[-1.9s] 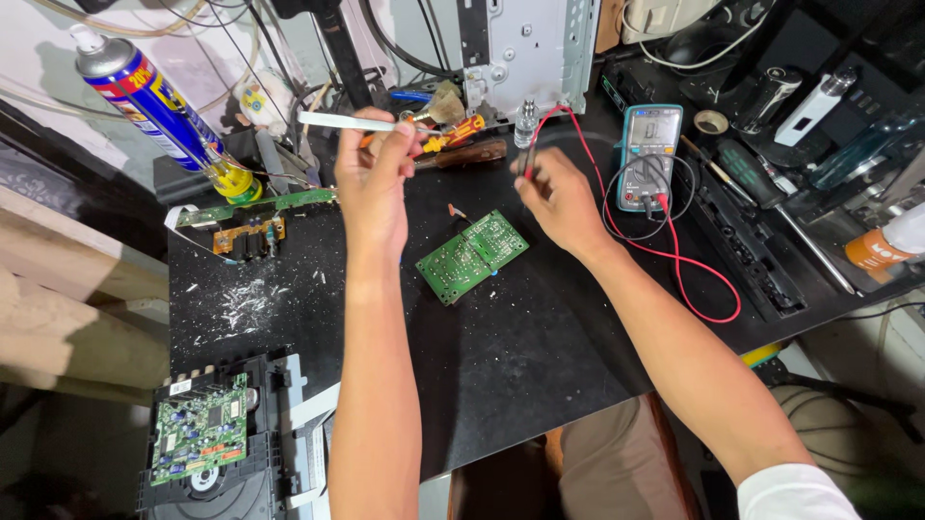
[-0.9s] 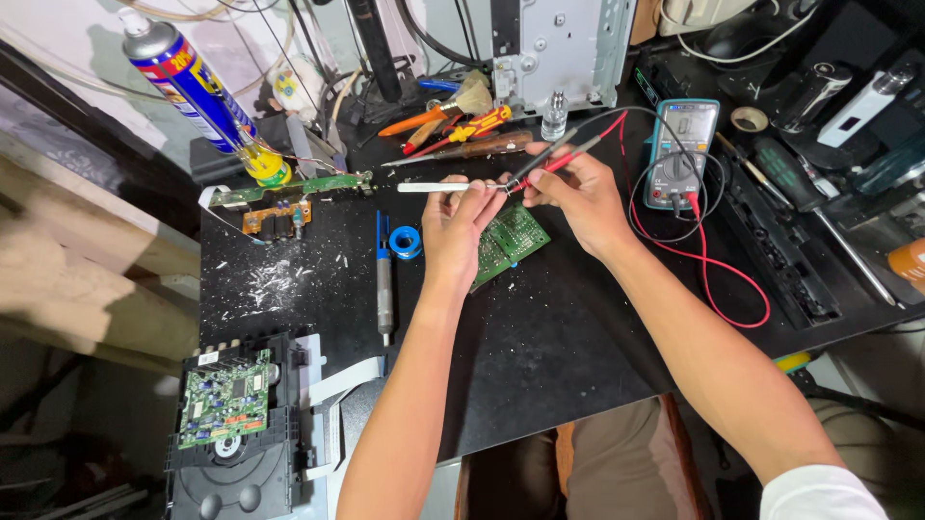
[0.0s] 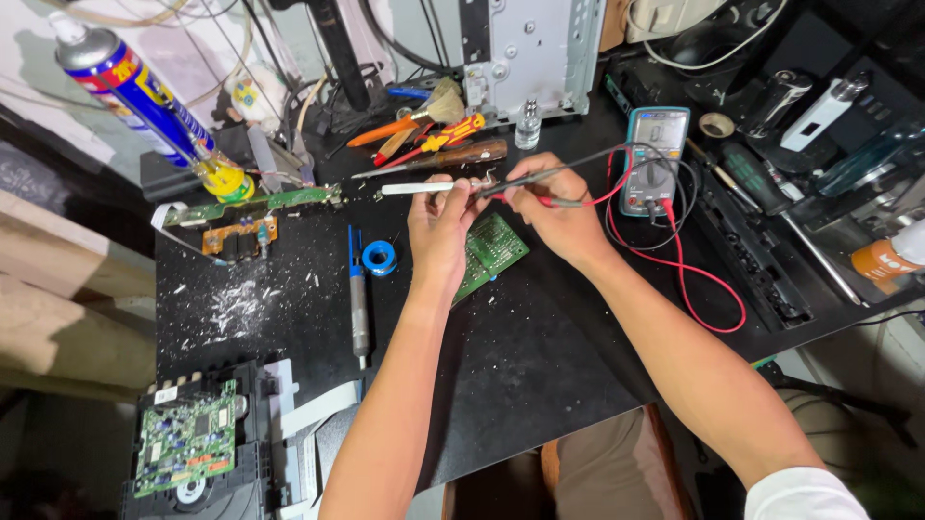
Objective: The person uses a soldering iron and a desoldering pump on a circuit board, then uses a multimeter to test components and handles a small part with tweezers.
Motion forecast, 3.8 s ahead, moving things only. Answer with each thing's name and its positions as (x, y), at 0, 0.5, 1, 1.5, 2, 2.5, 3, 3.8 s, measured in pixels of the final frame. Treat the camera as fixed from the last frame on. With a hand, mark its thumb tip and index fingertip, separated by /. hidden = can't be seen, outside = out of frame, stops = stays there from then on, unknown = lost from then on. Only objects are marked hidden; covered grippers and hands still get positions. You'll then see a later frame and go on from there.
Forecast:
metal tweezers: (425, 188) (423, 186) (422, 186) (419, 184) (424, 185) (425, 183) (426, 171) (482, 227)
red multimeter probe: (552, 202) (552, 191) (554, 182) (551, 183) (555, 177) (554, 174) (539, 205) (548, 203)
black multimeter probe: (526, 179) (537, 173) (546, 159) (549, 161) (549, 152) (552, 149) (529, 169) (542, 167)
small electronic component: (484, 183) (480, 171) (480, 166) (479, 164) (479, 168) (481, 163) (499, 174) (521, 177)
left hand: (462, 183)/(452, 176) (457, 175)/(453, 172) (458, 175)/(449, 171) (456, 174)/(447, 170) (454, 175)/(453, 174) (454, 176)/(453, 172) (471, 173)/(461, 163) (479, 256)/(477, 253)
right hand: (511, 194)/(517, 179) (528, 181)/(534, 169) (538, 167)/(545, 155) (530, 170)/(529, 160) (539, 164)/(535, 148) (545, 159)/(539, 145) (513, 184)/(517, 179) (526, 181)/(529, 186)

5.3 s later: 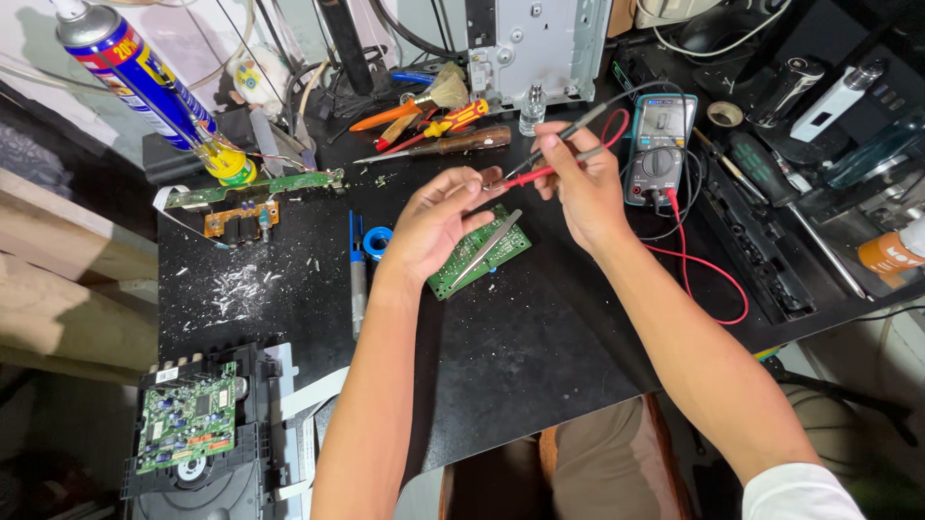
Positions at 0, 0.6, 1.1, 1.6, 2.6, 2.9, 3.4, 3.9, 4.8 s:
red multimeter probe: (552, 169) (533, 176) (539, 177) (543, 177) stops
black multimeter probe: (558, 140) (537, 157) (541, 152) stops
right hand: (549, 141)/(538, 134) (516, 165)/(516, 144) (522, 163)/(517, 138) (531, 163)/(517, 146) (538, 161)/(523, 141) (536, 162)/(520, 145) (534, 162)/(521, 153) (534, 161)/(520, 153) (541, 156)/(527, 150)

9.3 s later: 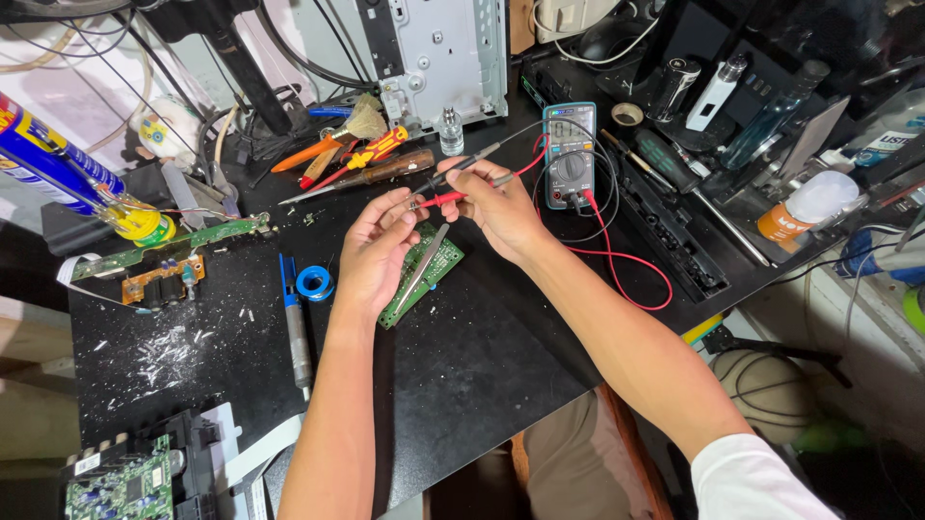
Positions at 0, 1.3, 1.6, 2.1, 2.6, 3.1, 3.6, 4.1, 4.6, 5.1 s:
metal tweezers: (423, 264) (423, 264) (423, 264) (423, 264) (423, 264) (424, 227) (431, 205) (438, 191) (452, 169) (441, 165)
red multimeter probe: (465, 192) (466, 190) (462, 197) (484, 199) hidden hidden hidden hidden (490, 250) (490, 250)
black multimeter probe: (458, 168) (459, 167) (446, 175) (466, 183) hidden hidden hidden (447, 251) stops
small electronic component: (413, 204) (416, 203) (405, 209) (343, 192) (350, 195) (359, 190) (378, 196) (389, 180) (403, 147) (392, 141)
green and tan circuit board: (419, 273) (419, 273) (419, 273) (419, 273) (419, 273) (419, 273) (419, 273) (419, 273) (433, 266) (367, 223)
left hand: (411, 219)/(408, 193) (402, 215)/(406, 191) (398, 222)/(400, 201) (338, 204)/(338, 191) (350, 205)/(345, 192) (359, 207)/(356, 195) (376, 212)/(372, 199) (386, 215)/(376, 191) (443, 301)/(423, 238) (336, 209)/(376, 194)
right hand: (456, 177)/(443, 170) (458, 173)/(445, 167) (451, 180)/(437, 172) (469, 205)/(478, 202) (426, 251)/(416, 231) (414, 245)/(415, 227) (421, 221)/(424, 205) (431, 209)/(434, 196) (447, 188)/(445, 173) (449, 185)/(445, 173)

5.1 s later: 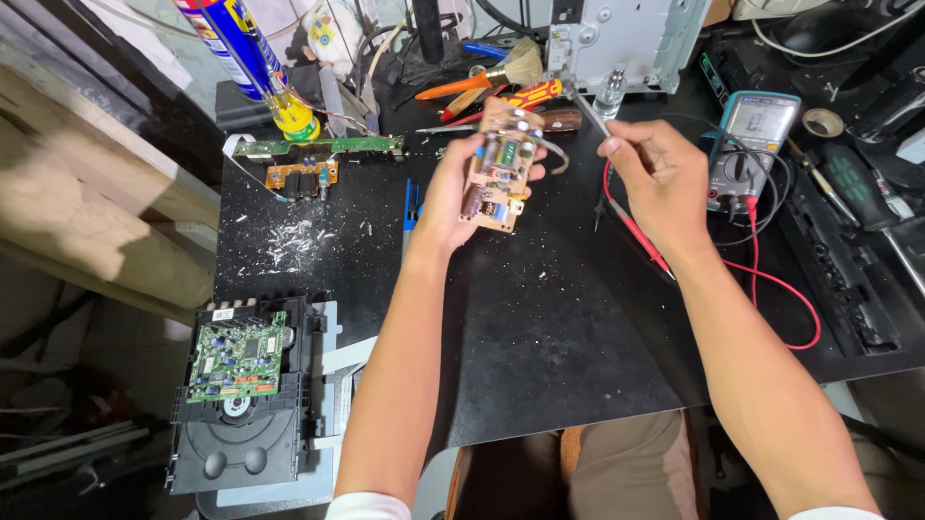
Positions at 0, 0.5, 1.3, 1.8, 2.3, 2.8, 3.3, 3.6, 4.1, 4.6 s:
metal tweezers: (597, 123) (567, 167) (575, 160) (576, 159) (568, 157) (568, 158) (568, 158) (569, 158) (582, 158) (604, 140)
small electronic component: (567, 82) (527, 141) (525, 135) (523, 136) (525, 138) (529, 141) (530, 143) (530, 145) hidden hidden
green and tan circuit board: (500, 165) (501, 166) (500, 170) (500, 168) (507, 172) (506, 171) (508, 172) (511, 172) (513, 175) (527, 195)
left hand: (489, 140)/(528, 135) (470, 145)/(516, 136) (468, 145)/(516, 134) (472, 144)/(512, 133) (491, 150)/(522, 145) (489, 144)/(525, 140) (491, 145)/(527, 141) (494, 145)/(531, 142) (487, 143)/(531, 140) (511, 159)/(549, 164)
right hand: (611, 144)/(610, 130) (575, 176)/(574, 161) (580, 171)/(580, 151) (581, 170)/(583, 152) (582, 172)/(582, 156) (582, 173)/(582, 159) (582, 173)/(583, 159) (583, 173)/(581, 160) (587, 166)/(595, 149) (586, 170)/(591, 143)

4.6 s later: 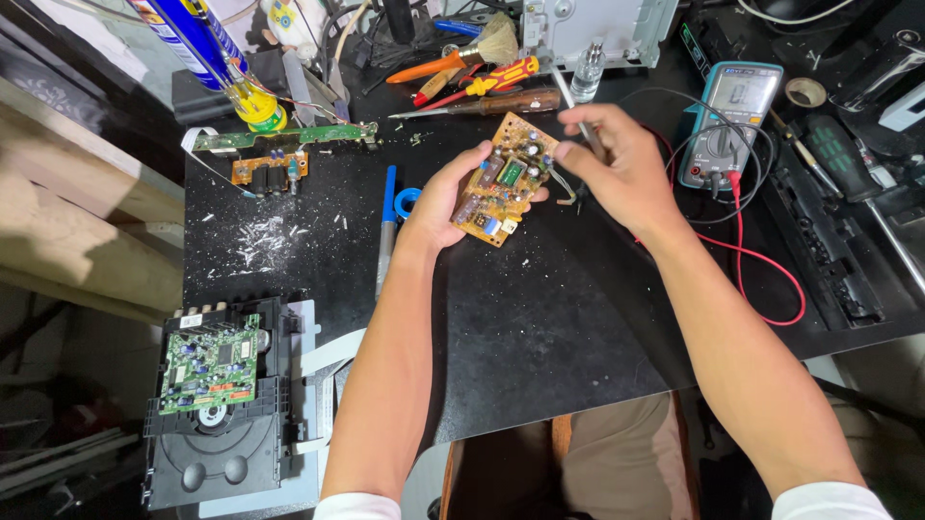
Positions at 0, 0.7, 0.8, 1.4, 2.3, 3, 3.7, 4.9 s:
metal tweezers: (581, 118) (521, 128) (526, 120) hidden hidden (596, 107) (590, 131) (574, 140)
green and tan circuit board: (504, 179) (514, 188) (522, 185) (530, 176) (520, 171) (526, 173) (527, 184) (545, 221)
left hand: (485, 143)/(525, 146) (503, 153)/(528, 156) (506, 150)/(528, 155) (515, 155)/(535, 153) (497, 140)/(517, 146) (517, 140)/(536, 137) (506, 145)/(537, 145) (513, 172)/(516, 155)
right hand: (563, 151)/(567, 122) (549, 175)/(549, 158) (554, 172)/(556, 155) (557, 160)/(568, 147) (579, 134)/(561, 129) (563, 144)/(567, 123) (562, 140)/(562, 130) (546, 183)/(551, 156)

